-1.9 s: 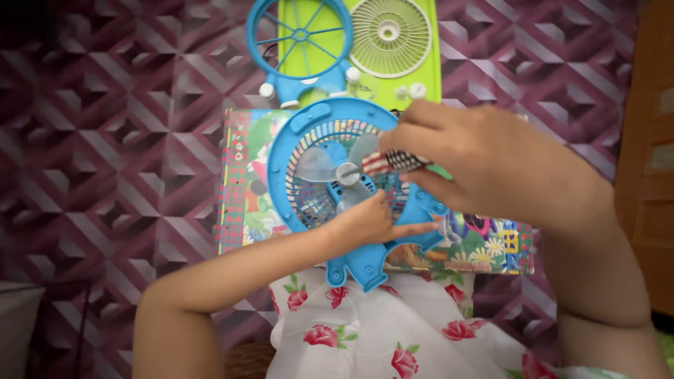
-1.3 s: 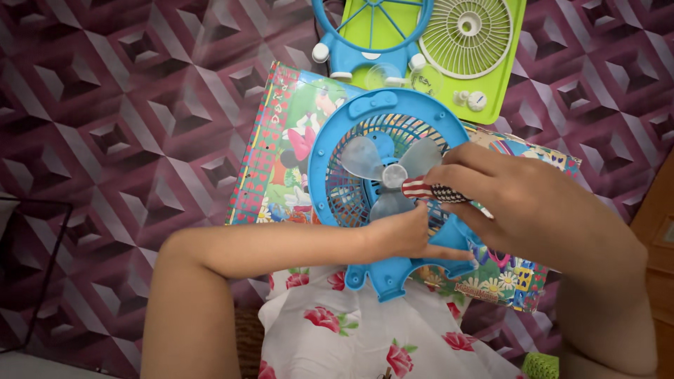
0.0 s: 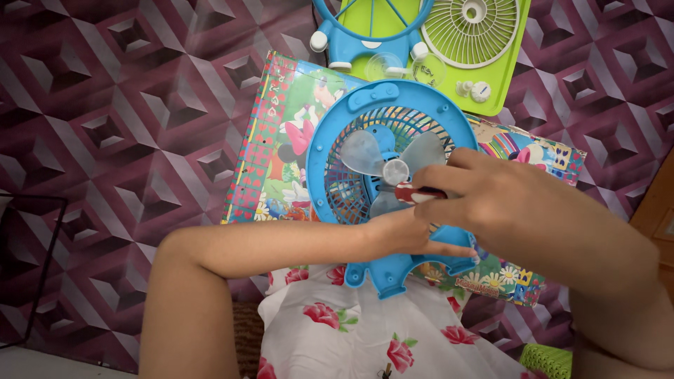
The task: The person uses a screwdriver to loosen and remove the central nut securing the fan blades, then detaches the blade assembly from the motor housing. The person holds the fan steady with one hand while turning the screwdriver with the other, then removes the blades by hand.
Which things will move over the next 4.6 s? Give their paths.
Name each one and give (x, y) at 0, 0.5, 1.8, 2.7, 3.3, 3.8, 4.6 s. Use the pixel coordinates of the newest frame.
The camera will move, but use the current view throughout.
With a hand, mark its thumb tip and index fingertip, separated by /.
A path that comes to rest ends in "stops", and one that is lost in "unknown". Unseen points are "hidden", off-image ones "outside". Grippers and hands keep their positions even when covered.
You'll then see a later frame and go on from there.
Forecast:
stars-and-stripes screwdriver: (417, 194) hidden (401, 179) hidden hidden hidden hidden
left hand: (427, 224)/(476, 260) (450, 243)/(467, 214) (451, 241)/(475, 221) (449, 248)/(475, 231) (447, 247)/(474, 230) (451, 245)/(478, 228) (452, 242)/(481, 226)
right hand: (472, 241)/(424, 204) (441, 223)/(414, 200) (407, 235)/(387, 190) (422, 242)/(394, 216) (412, 219)/(400, 191) (454, 255)/(410, 180) (398, 212)/(419, 177)

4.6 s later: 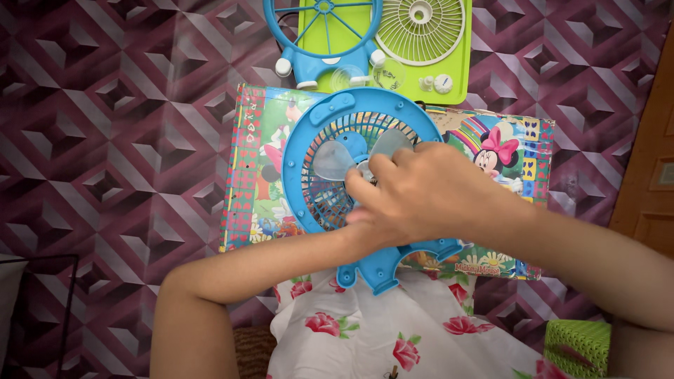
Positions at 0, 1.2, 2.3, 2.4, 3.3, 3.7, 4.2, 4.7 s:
stars-and-stripes screwdriver: hidden hidden (371, 184) (380, 184) (468, 179) (512, 177) (534, 221) (453, 212)
blue fan housing with rear grille: (364, 175) (364, 175) (364, 180) (365, 180) (367, 179) (370, 181) (363, 168) (360, 155)
left hand: (432, 236)/(455, 216) (431, 235)/(454, 215) (435, 233)/(459, 212) (435, 233)/(459, 212) (430, 231)/(458, 215) (411, 224)/(465, 239) (374, 221)/(411, 190) (335, 214)/(374, 170)
right hand: (363, 217)/(374, 180) (387, 215)/(368, 189) (389, 229)/(370, 194) (396, 227)/(373, 193) (410, 213)/(382, 195) (552, 199)/(577, 150) (587, 229)/(612, 213) (475, 227)/(506, 206)

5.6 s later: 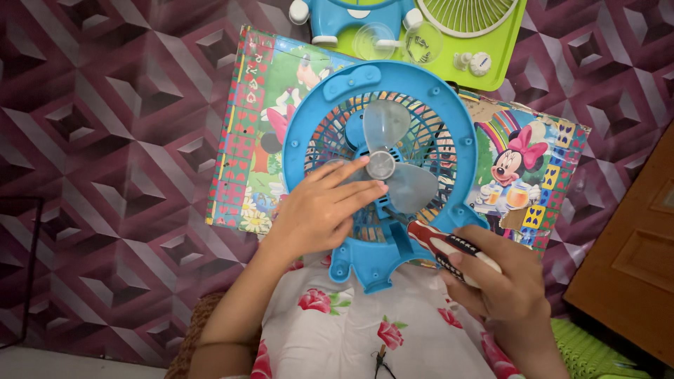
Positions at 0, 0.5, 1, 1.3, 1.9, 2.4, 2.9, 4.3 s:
stars-and-stripes screwdriver: (436, 243) (402, 246) (397, 249) (407, 249) (426, 249) (432, 257) (432, 262) (534, 280)
blue fan housing with rear grille: (379, 161) (376, 166) (377, 171) (378, 177) (390, 181) (395, 183) (399, 190) (394, 183)
left hand: (346, 211)/(383, 188) (349, 216)/(381, 193) (353, 223)/(385, 197) (397, 262)/(394, 190) (417, 240)/(397, 164) (414, 243)/(414, 167) (418, 246)/(430, 177) (382, 232)/(416, 188)
right hand: (440, 269)/(459, 251) (403, 277)/(389, 251) (391, 283)/(395, 241) (380, 270)/(381, 221) (415, 271)/(436, 222) (425, 289)/(432, 238) (439, 299)/(432, 251) (533, 294)/(575, 253)

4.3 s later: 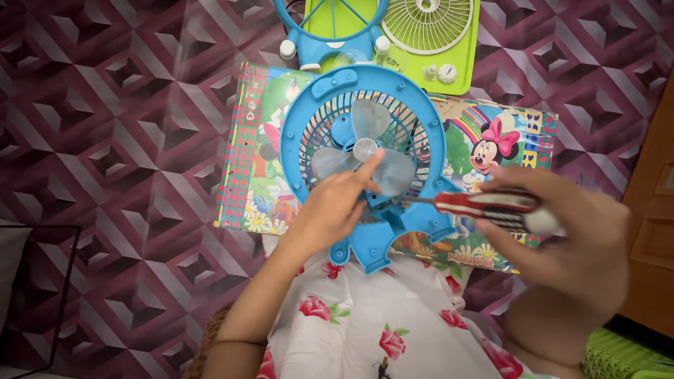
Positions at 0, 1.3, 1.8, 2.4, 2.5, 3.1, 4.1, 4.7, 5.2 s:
stars-and-stripes screwdriver: (479, 207) (515, 226) (445, 197) (432, 193) (430, 189) (407, 192) (387, 199) (394, 200) (412, 196)
left hand: (361, 203)/(378, 151) (379, 196)/(423, 173) (387, 260)/(380, 198) (386, 260)/(381, 199) (386, 261)/(380, 200) (386, 262)/(380, 201) (387, 264)/(379, 207) (389, 264)/(385, 203) (382, 239)/(385, 207)
right hand: (483, 223)/(504, 173) (526, 234)/(571, 208) (442, 207)/(463, 178) (434, 210)/(448, 188) (431, 208)/(447, 186) (408, 212)/(416, 190) (408, 224)/(387, 213) (400, 220)/(385, 198) (408, 214)/(402, 189)

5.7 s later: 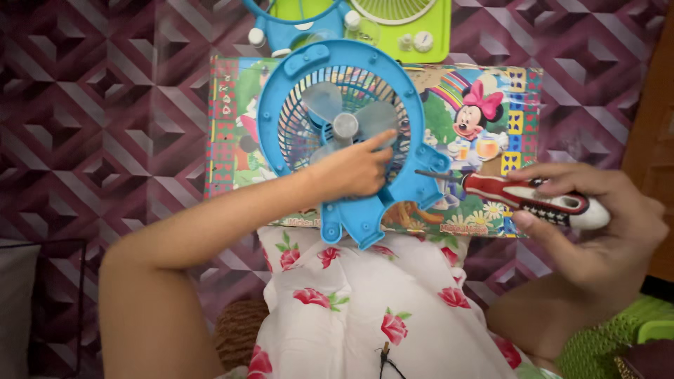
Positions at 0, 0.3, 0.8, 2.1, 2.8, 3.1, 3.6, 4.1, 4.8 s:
stars-and-stripes screwdriver: (511, 194) (510, 202) (473, 207) (461, 193) (536, 179) (453, 164) (445, 143) (445, 143) hidden
blue fan housing with rear grille: (342, 130) (323, 124) (313, 117) (306, 111) (322, 117) (322, 123) (351, 162) (361, 163) (369, 162)
translucent fan blades with blue motor mount: (344, 125) (329, 119) (316, 117) (313, 116) (325, 117) (325, 121) (342, 158) (346, 160) (363, 153)
left hand: (367, 182)/(366, 177) (343, 170)/(366, 169) (334, 167)/(364, 160) (336, 165)/(374, 152) (271, 115)/(271, 78) (262, 125)/(235, 75) (252, 188)/(237, 154) (265, 209)/(264, 149) (295, 211)/(271, 150)
right hand: (514, 206)/(547, 190) (512, 221)/(546, 202) (469, 227)/(492, 210) (452, 208)/(474, 188) (540, 129)/(568, 117) (430, 135)/(453, 109) (454, 134)/(457, 123) (353, 206)/(362, 133) (375, 186)/(384, 145)

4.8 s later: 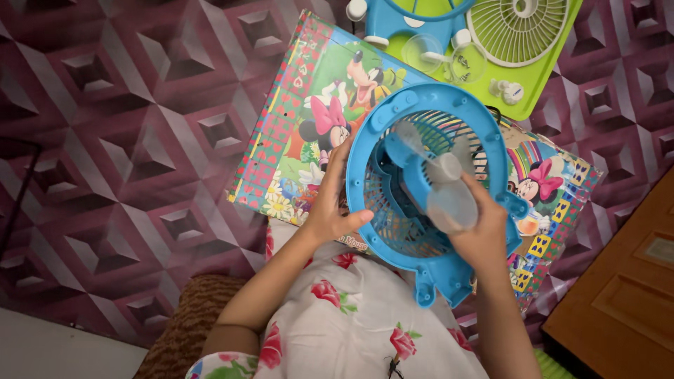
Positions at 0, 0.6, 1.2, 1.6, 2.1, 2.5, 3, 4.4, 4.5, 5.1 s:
blue fan housing with rear grille: (427, 181) (424, 195) (426, 203) (430, 201) (430, 201) (430, 201) (430, 201) (444, 202) (442, 203) (433, 203)
translucent fan blades with blue motor mount: (440, 176) (500, 192) (518, 205) (506, 207) (466, 217) (484, 212) (474, 206) (473, 200) (481, 203) (449, 197)
left hand: (373, 215)/(354, 136) (378, 218)/(351, 140) (377, 211)/(363, 170) (429, 251)/(426, 183) (412, 233)/(399, 173) (452, 252)/(408, 163) (454, 249)/(416, 151) (379, 188)/(388, 150) (386, 194)/(395, 165) (360, 195)/(369, 148)
right hand: (434, 210)/(458, 174) (505, 227)/(484, 191) (515, 243)/(506, 192) (489, 246)/(529, 202) (446, 251)/(506, 230) (473, 250)/(506, 218) (478, 251)/(497, 211) (450, 237)/(507, 197) (454, 242)/(516, 201) (424, 235)/(482, 195)

